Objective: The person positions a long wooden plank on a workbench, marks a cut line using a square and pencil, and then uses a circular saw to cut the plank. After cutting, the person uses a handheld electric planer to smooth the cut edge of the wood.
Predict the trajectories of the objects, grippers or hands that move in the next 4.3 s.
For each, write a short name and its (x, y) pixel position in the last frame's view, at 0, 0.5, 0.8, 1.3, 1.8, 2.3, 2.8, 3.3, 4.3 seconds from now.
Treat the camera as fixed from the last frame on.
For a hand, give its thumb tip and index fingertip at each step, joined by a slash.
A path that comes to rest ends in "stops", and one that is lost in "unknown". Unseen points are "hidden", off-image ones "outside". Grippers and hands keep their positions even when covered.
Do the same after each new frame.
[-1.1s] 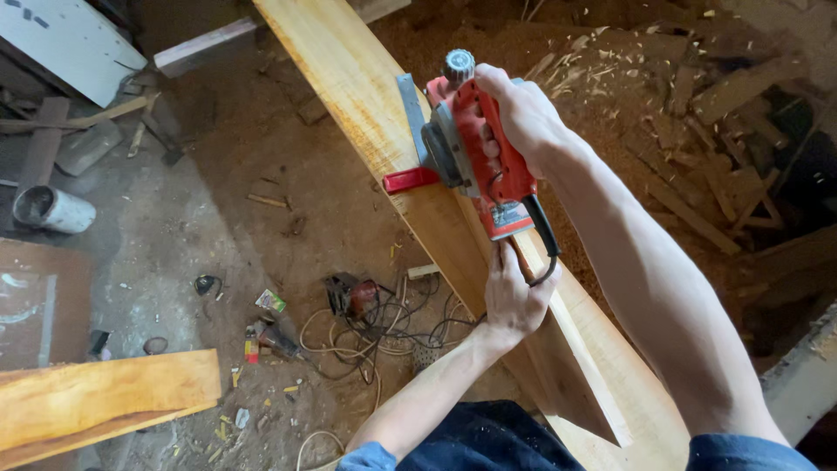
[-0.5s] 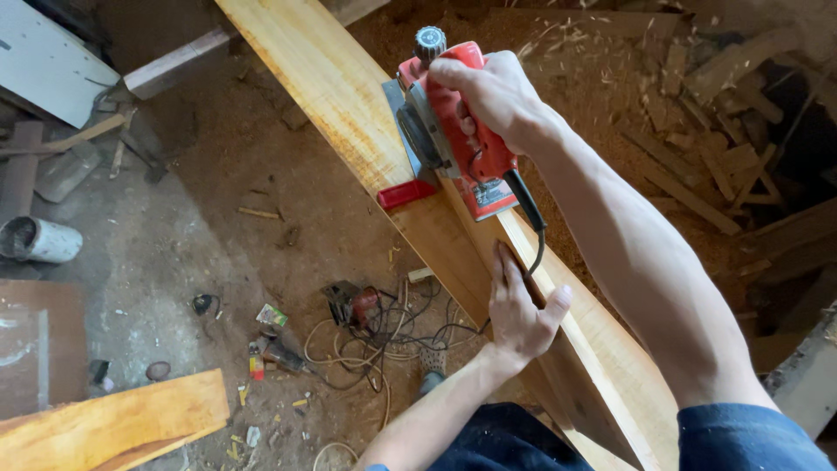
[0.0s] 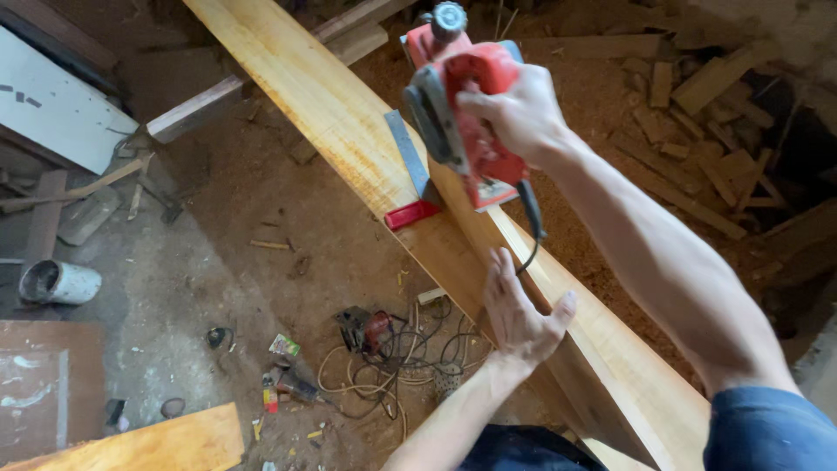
red electric hand planer: (464, 111) (709, 303) (679, 384) (666, 396) (667, 405) (705, 430) outside outside (624, 357)
short wooden board: (517, 272) (512, 270) (512, 270) (511, 255) (514, 226) (513, 261) (519, 264) (516, 257) (506, 269)
left hand: (572, 296)/(498, 248) (641, 460)/(622, 364) outside/(635, 413) (654, 417)/(589, 356) (674, 346)/(572, 279) (662, 409)/(676, 379) (650, 402)/(569, 355) (656, 414)/(639, 370) (669, 429)/(588, 359)
right hand: (461, 99)/(466, 98) (697, 293)/(697, 279) (658, 376)/(649, 357) (632, 382)/(626, 375) (640, 388)/(640, 388) (698, 368)/(676, 383) outside outside (649, 299)/(617, 320)

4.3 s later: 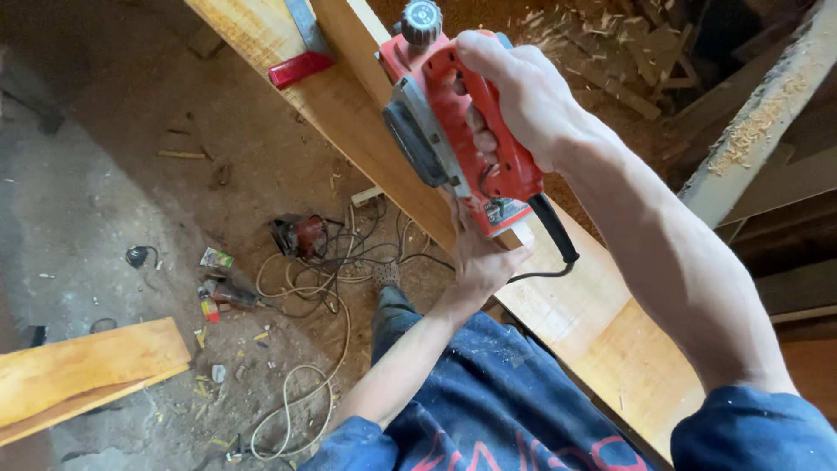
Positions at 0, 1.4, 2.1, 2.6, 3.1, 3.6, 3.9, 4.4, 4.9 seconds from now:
red electric hand planer: (458, 128) (382, 13) outside outside outside (535, 16) (625, 129) (690, 178) (644, 195)
short wooden board: (399, 118) (421, 133) (426, 124) (420, 121) (413, 127) (411, 116) (407, 108) (355, 120) (397, 177)
left hand: (533, 237)/(465, 185) (494, 152)/(431, 111) (454, 102)/(395, 69) (448, 106)/(384, 78) (438, 110)/(378, 71) (461, 143)/(431, 82) (441, 92)/(402, 76) (359, 122)/(373, 111) (404, 133)/(408, 141)
right hand: (469, 43)/(454, 93) outside outside outside outside outside (627, 112)/(634, 118) (704, 188)/(708, 175) (643, 197)/(648, 196)

